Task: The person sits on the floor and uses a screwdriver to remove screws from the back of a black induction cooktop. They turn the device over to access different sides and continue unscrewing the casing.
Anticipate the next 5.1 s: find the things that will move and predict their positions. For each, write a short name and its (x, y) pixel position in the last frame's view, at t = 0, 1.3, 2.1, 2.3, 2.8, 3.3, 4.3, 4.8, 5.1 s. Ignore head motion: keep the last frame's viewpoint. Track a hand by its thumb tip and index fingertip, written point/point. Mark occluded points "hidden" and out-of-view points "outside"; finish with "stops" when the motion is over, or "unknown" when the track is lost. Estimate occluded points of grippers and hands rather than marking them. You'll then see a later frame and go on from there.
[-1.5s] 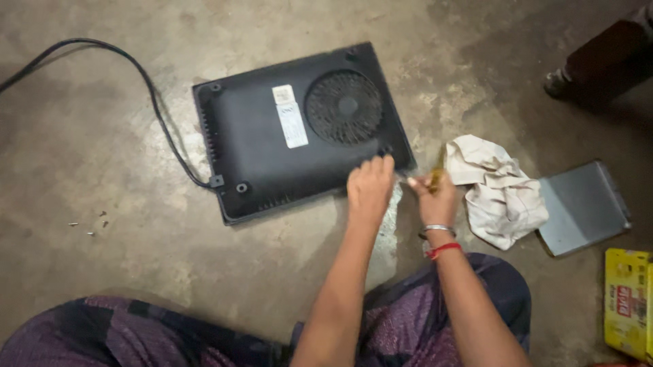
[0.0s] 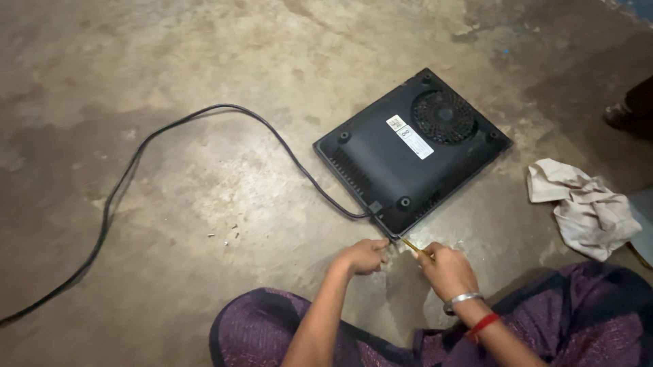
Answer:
black induction cooktop: (411, 153) (411, 153) (411, 153) (411, 153) (411, 153) (418, 152) (345, 164) stops
yellow screwdriver: (419, 252) (410, 260) (405, 259) (407, 260) (459, 229) (519, 127) (411, 225) (426, 244) (422, 244)
left hand: (376, 258)/(387, 243) (362, 241)/(369, 204) (361, 236)/(369, 204) (363, 230)/(371, 208) (393, 238)/(379, 214) (403, 237)/(373, 211) (315, 209)/(288, 194) (364, 234)/(358, 192) (363, 231)/(363, 186)
right hand: (416, 254)/(426, 257) (406, 264)/(411, 267) (402, 263)/(408, 265) (403, 266)/(408, 268) (453, 232)/(450, 246) (512, 130)/(513, 137) (414, 234)/(411, 239) (430, 244)/(437, 252) (424, 245)/(437, 254)

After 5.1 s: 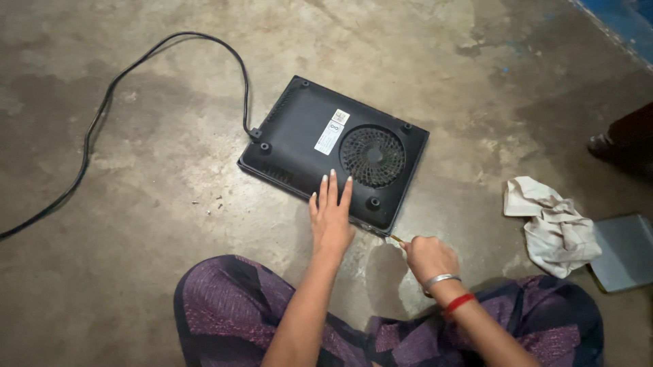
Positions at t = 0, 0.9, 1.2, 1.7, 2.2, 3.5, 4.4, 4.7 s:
black induction cooktop: (334, 155) (335, 154) (335, 154) (334, 151) (336, 151) (336, 141) stops
yellow screwdriver: (401, 242) (398, 241) (398, 239) (397, 246) (402, 235) (421, 219) (407, 223) (406, 225)
left hand: (344, 222)/(350, 177) (360, 232)/(347, 224) (365, 215)/(352, 187) (373, 188)/(366, 164) (386, 199)/(368, 162) (395, 187)/(372, 149) (391, 184)/(370, 147) (395, 198)/(372, 146)
right hand: (403, 243)/(415, 253) (400, 243)/(412, 251) (399, 238)/(408, 244) (401, 247)/(403, 259) (405, 239)/(410, 243) (422, 219)/(427, 221) (413, 226)/(414, 228) (411, 231)/(412, 231)

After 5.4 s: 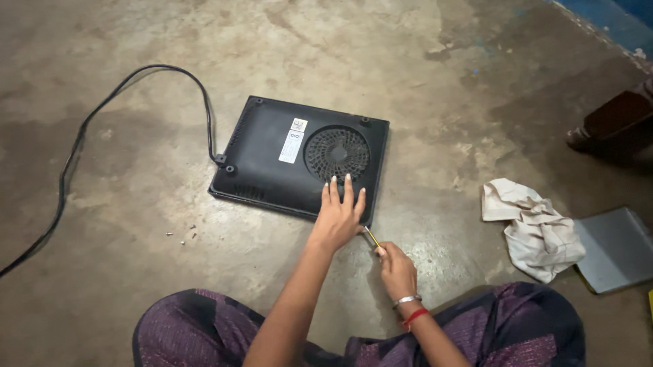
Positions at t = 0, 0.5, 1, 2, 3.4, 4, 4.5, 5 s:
black induction cooktop: (301, 160) (301, 160) (301, 167) (302, 209) (295, 202) (300, 213) (297, 209) (311, 228)
yellow screwdriver: (377, 243) (424, 201) (391, 128) (423, 217) (421, 221) (442, 226) (386, 182) (409, 244)
left hand: (364, 231)/(363, 188) (337, 225)/(322, 195) (303, 214)/(287, 221) (261, 217)/(226, 224) (373, 219)/(370, 193) (351, 235)/(347, 201) (243, 206)/(223, 219) (245, 197)/(249, 219)
right hand: (381, 249)/(379, 249) (414, 204)/(417, 202) (397, 141)/(387, 124) (421, 227)/(421, 212) (423, 217)/(424, 214) (445, 233)/(447, 228) (386, 185)/(387, 191) (409, 241)/(406, 250)

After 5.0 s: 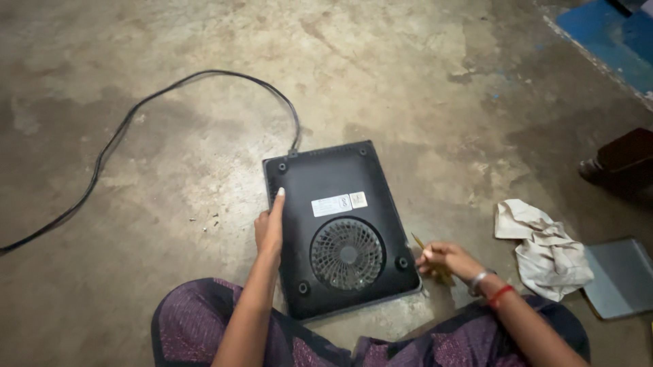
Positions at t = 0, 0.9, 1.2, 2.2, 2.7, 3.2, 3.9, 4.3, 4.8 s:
black induction cooktop: (340, 230) (349, 222) (349, 218) (358, 228) (354, 237) (349, 233) (345, 233) (340, 227) (335, 215)
yellow screwdriver: (428, 254) (404, 132) (399, 129) (397, 154) (403, 156) (408, 161) (447, 253) (436, 281) (446, 241)
left hand: (281, 195)/(278, 216) (350, 169)/(330, 153) (350, 167)/(330, 152) (312, 154)/(299, 142) (280, 187)/(280, 188) (282, 180)/(285, 187) (282, 188)/(283, 176) (274, 183)/(276, 174) (267, 169)/(272, 173)
right hand: (428, 251)/(424, 259) (401, 137)/(397, 141) (402, 138)/(396, 143) (398, 149)/(399, 154) (398, 154)/(402, 160) (401, 161)/(405, 162) (446, 257)/(451, 250) (438, 281)/(438, 285) (445, 245)/(446, 240)

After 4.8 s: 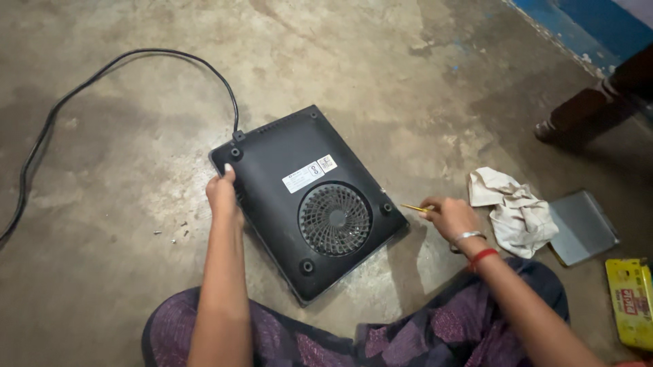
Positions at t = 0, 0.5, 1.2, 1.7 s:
yellow screwdriver: (421, 210) (422, 219) (426, 225) (427, 226)
left hand: (230, 164)/(236, 168) (229, 155)/(239, 162) (254, 168)/(229, 164) (235, 169)/(232, 164)
right hand: (421, 215)/(421, 209) (428, 220)/(427, 221) (429, 227)/(427, 219) (430, 231)/(428, 224)

